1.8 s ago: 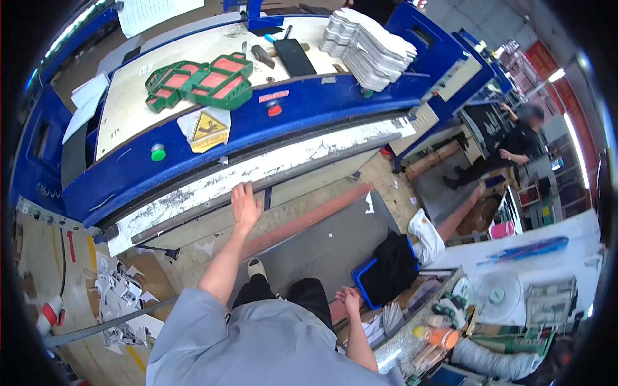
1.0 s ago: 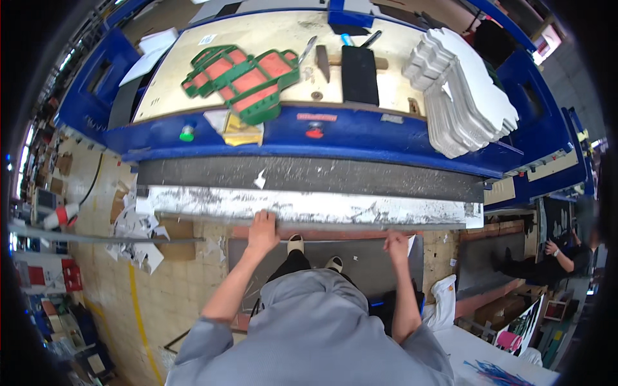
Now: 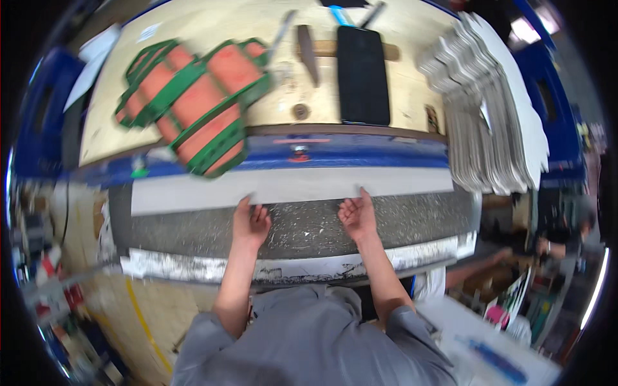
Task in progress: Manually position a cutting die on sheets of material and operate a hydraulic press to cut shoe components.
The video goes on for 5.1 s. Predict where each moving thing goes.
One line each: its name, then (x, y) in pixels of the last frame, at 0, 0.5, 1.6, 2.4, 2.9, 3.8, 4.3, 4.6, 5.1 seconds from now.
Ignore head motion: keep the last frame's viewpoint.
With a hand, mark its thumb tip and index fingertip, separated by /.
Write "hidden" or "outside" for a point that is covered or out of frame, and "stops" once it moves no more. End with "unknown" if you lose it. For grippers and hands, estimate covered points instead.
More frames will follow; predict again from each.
green and red cutting die: (191, 98) (191, 98) (191, 98) (191, 98) (191, 98) (106, 123) (121, 237) (119, 229) (121, 223)
large light grey material sheet: (295, 185) (262, 176) (233, 196) (229, 198) (208, 191) (191, 198) stops
left hand: (246, 198)/(252, 200) (226, 192)/(228, 195) (209, 250)/(219, 250) (210, 239)/(218, 244) (168, 236)/(172, 234) (136, 223)/(128, 219) (124, 236)/(120, 230) (137, 227)/(122, 209) (138, 225)/(124, 207)
right hand: (360, 190)/(352, 199) (339, 189)/(339, 204) (284, 222)/(283, 237) (304, 232)/(295, 245) (303, 241)/(311, 260) (156, 133)/(110, 64) (147, 242)/(131, 211) (156, 227)/(132, 201) (182, 226)/(180, 197)

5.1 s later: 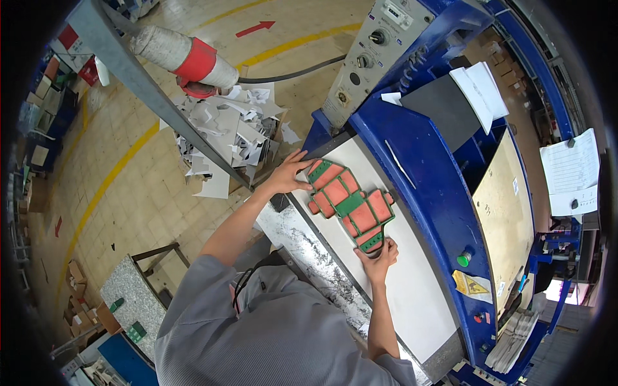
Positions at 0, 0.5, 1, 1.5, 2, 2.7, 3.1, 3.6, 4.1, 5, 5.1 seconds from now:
green and red cutting die: (351, 205) (349, 206) (351, 204) (365, 197) (387, 187) (387, 187) (387, 187) (387, 187) (387, 187) (343, 211) (352, 211)
sliding press table with dark mat and worn white edge: (372, 267) (372, 267) (372, 267) (372, 267) (372, 267) (385, 237) (401, 243) (402, 235) (382, 257) (358, 269) (358, 269)
left hand: (309, 191)/(316, 160) (307, 192)/(318, 161) (304, 194)/(316, 164) (307, 191)/(315, 161) (317, 181)/(325, 149) (366, 221)/(362, 222) (377, 225)/(372, 225) (372, 224)/(369, 223) (348, 240)/(347, 236) (309, 172)/(301, 143) (310, 172)/(303, 143)
right hand: (355, 251)/(382, 238) (355, 254)/(379, 238) (354, 256)/(378, 241) (357, 253)/(381, 236) (370, 254)/(393, 237) (462, 255)/(451, 265) (405, 268)/(407, 267) (386, 268)/(397, 267) (367, 284)/(376, 280) (297, 205)/(324, 173) (311, 214)/(342, 178)

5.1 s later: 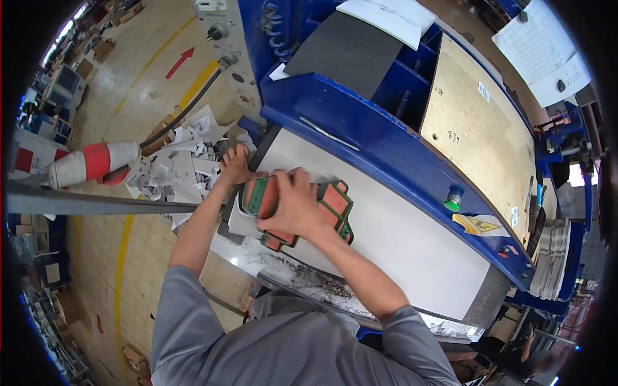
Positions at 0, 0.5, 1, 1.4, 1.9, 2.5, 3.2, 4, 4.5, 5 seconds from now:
green and red cutting die: (297, 207) (392, 271) (384, 254) (381, 241) (382, 230) (381, 231) (384, 235) (385, 235) (396, 203) hidden
sliding press table with dark mat and worn white edge: (357, 248) (357, 248) (357, 248) (357, 248) (357, 248) (357, 248) (357, 248) (357, 248) (378, 236) (396, 220)
left hand: (263, 179)/(245, 155) (315, 232)/(317, 215) (334, 246)/(331, 223) (342, 236)/(339, 212) (340, 223)/(336, 209) (340, 225)/(337, 212) (342, 228)/(339, 216) (341, 227)/(338, 212) (343, 255)/(338, 254) (366, 229)/(358, 233)
right hand: (266, 225)/(280, 177) (446, 276)/(426, 270) (410, 290)/(408, 290) (407, 270)/(423, 253) (409, 257)/(421, 245) (409, 256)/(420, 248) (412, 258)/(420, 254) (412, 259)/(422, 250) (429, 237)/(430, 233) (410, 234)/(408, 241)

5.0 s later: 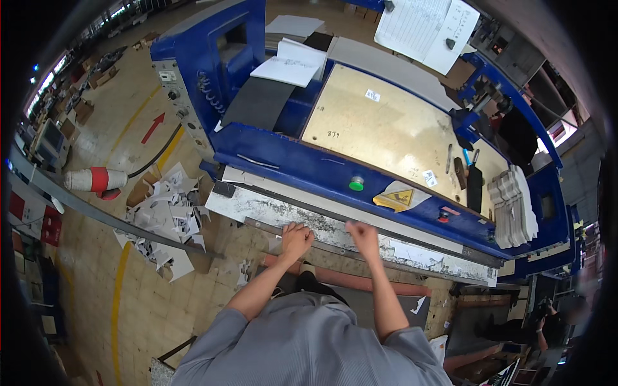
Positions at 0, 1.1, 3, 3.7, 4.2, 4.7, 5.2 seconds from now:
sliding press table with dark mat and worn white edge: (350, 230) (349, 225) (341, 266) stops
left hand: (312, 232)/(306, 237) (312, 237)/(305, 233) (330, 270)/(327, 253) (346, 276)/(345, 249) (350, 279)/(347, 255) unknown
right hand: (348, 225)/(351, 234) (347, 255)/(353, 248) (424, 274)/(403, 276) (403, 291)/(414, 272) (406, 292)/(417, 277) (408, 292)/(418, 280) (408, 287)/(418, 275)

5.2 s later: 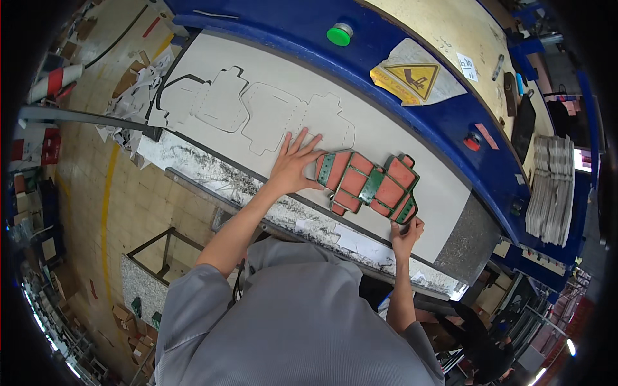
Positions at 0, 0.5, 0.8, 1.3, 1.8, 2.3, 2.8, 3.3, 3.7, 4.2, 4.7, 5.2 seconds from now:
green and red cutting die: (369, 185) (370, 186) (370, 185) (368, 178) (368, 178) (368, 178) (368, 178) (368, 178) (368, 178) (364, 184) (395, 212) (414, 221)
sliding press table with dark mat and worn white edge: (317, 169) (317, 169) (317, 169) (317, 169) (335, 163) (352, 147) (365, 139) (350, 138) (324, 169) stops
left hand: (320, 186)/(325, 153) (320, 186)/(326, 153) (320, 189)/(324, 154) (302, 214)/(302, 163) (313, 207)/(306, 205) (320, 195)/(315, 191) (324, 190)/(318, 181) (315, 206)/(310, 199) (292, 152)/(292, 140) (308, 144)/(302, 124) (305, 196)/(305, 202) (329, 209)/(326, 209)
right hand: (393, 224)/(409, 213) (392, 224)/(409, 213) (392, 227)/(409, 217) (405, 237)/(437, 227) (500, 276)/(502, 266) (378, 240)/(395, 236) (378, 230)/(392, 226) (371, 242)/(383, 239) (336, 204)/(359, 183) (336, 195)/(343, 156) (379, 228)/(407, 187) (399, 235)/(434, 199)

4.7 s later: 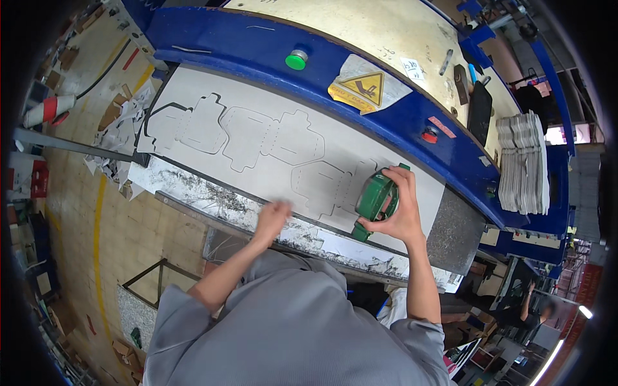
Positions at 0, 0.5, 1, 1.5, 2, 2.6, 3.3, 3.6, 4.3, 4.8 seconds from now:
green and red cutting die: (379, 200) (399, 206) (396, 210) (388, 206) (424, 222) (407, 236) (411, 210) stops
large light grey material sheet: (295, 154) (294, 154) (294, 158) (294, 155) (294, 152) (307, 167) stops
left hand: (290, 204)/(291, 211) (315, 216)/(312, 216) (308, 211)/(304, 215) (310, 211)/(308, 214) (306, 211)/(300, 214) (346, 224)/(345, 198) (371, 241)/(372, 216) stops
right hand: (366, 219)/(386, 173) (387, 223)/(415, 181) (380, 225)/(416, 186) (373, 220)/(406, 180) (428, 229)/(461, 217) (453, 233)/(426, 231) (420, 216)/(416, 222) (415, 228)/(416, 227) (417, 227)/(415, 225) (426, 209)/(431, 202)

